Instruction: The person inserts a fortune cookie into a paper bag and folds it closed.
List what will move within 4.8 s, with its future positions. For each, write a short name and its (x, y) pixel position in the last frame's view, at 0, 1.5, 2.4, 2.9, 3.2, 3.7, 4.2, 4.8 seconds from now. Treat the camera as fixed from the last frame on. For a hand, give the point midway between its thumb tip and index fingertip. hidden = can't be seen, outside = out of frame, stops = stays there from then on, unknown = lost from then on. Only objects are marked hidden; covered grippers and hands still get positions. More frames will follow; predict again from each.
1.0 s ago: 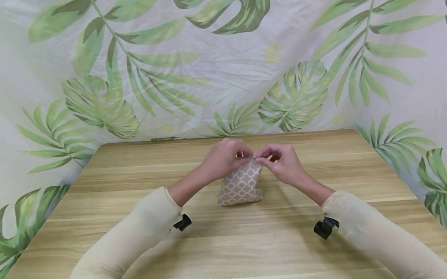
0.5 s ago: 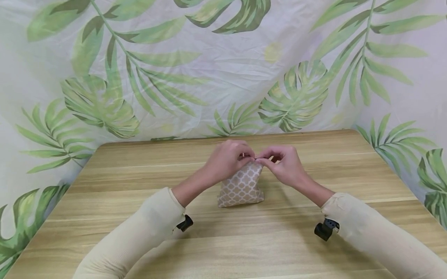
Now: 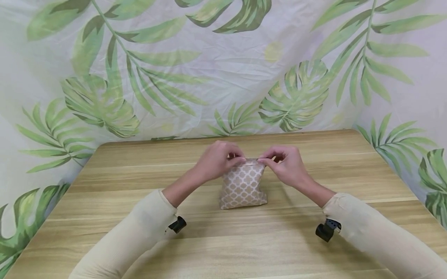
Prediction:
beige and white patterned paper bag: (243, 184) (244, 184) (249, 184) (250, 184) (248, 184) (246, 188) (245, 195) (244, 195)
left hand: (236, 160) (232, 157) (244, 159) (226, 161) (222, 160) (220, 163) (220, 170) (219, 172)
right hand: (251, 160) (251, 160) (254, 159) (257, 159) (255, 159) (253, 161) (251, 167) (249, 170)

